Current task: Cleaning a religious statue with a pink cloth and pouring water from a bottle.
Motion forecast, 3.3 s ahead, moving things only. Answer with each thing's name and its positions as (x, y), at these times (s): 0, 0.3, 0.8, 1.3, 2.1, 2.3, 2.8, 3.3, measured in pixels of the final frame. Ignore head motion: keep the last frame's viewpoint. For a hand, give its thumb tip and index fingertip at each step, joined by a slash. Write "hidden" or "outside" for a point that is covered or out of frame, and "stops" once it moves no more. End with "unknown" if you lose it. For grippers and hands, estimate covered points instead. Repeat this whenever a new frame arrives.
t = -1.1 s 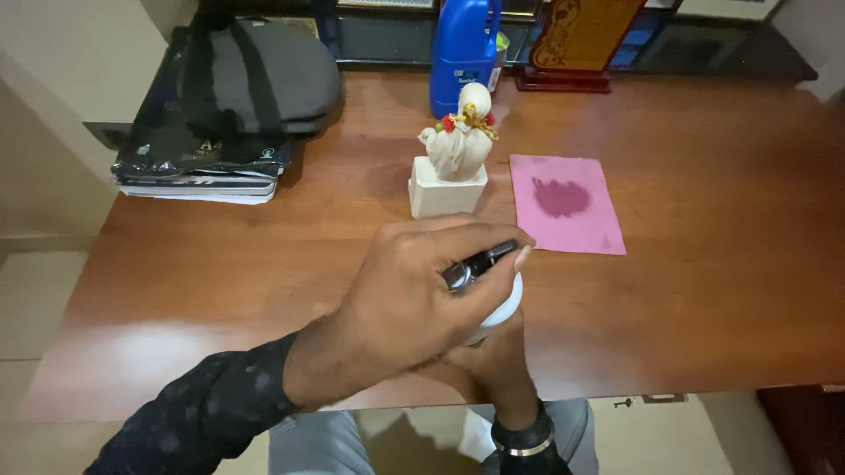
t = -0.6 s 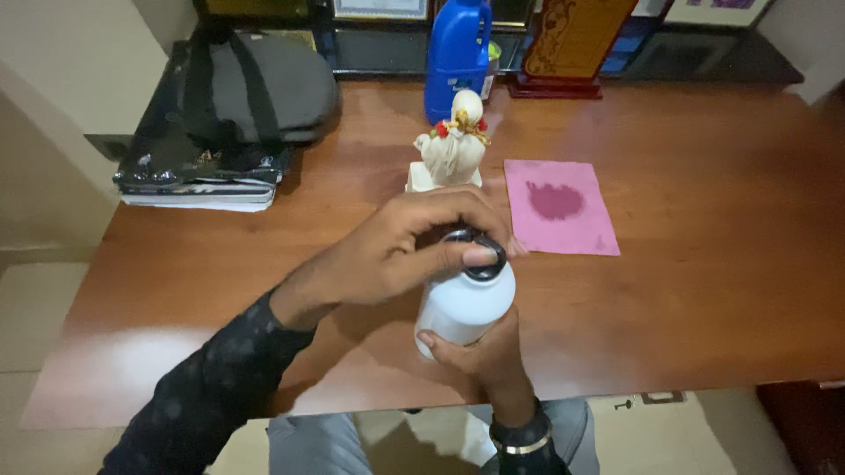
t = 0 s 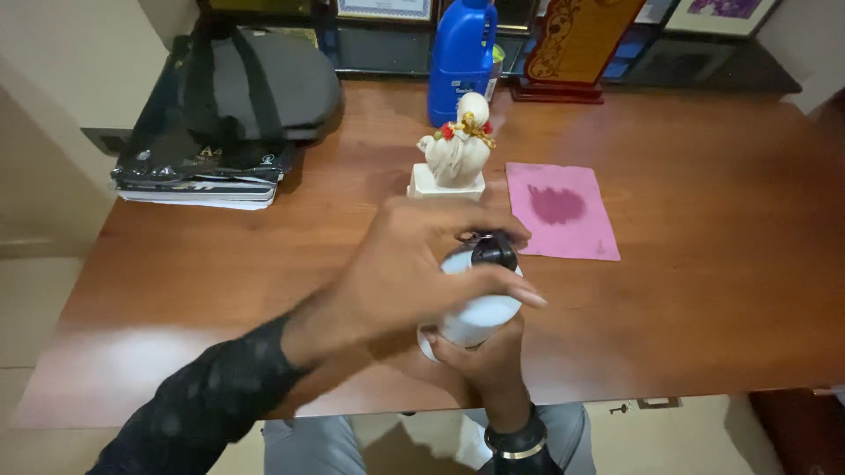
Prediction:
white water bottle: (475, 309) (485, 302) (470, 318) (463, 319) (465, 332) (450, 325) (464, 322) (358, 156)
black bottle cap with carabiner: (491, 253) (504, 262) (497, 267) (500, 270) (494, 291) (480, 283) (475, 289) (338, 79)
left hand: (524, 291)/(532, 237) (519, 272)/(519, 211) (495, 266)/(529, 243) (516, 250)/(534, 285) (514, 298)/(536, 313) (495, 293)/(504, 317) (466, 395)/(503, 279) (386, 149)/(347, 103)
right hand: (433, 337)/(461, 289) (445, 302)/(473, 264) (430, 346)/(461, 283) (428, 353)/(456, 294) (427, 359)/(468, 277) (424, 367)/(448, 305) (413, 362)/(465, 274) (426, 339)/(475, 254)

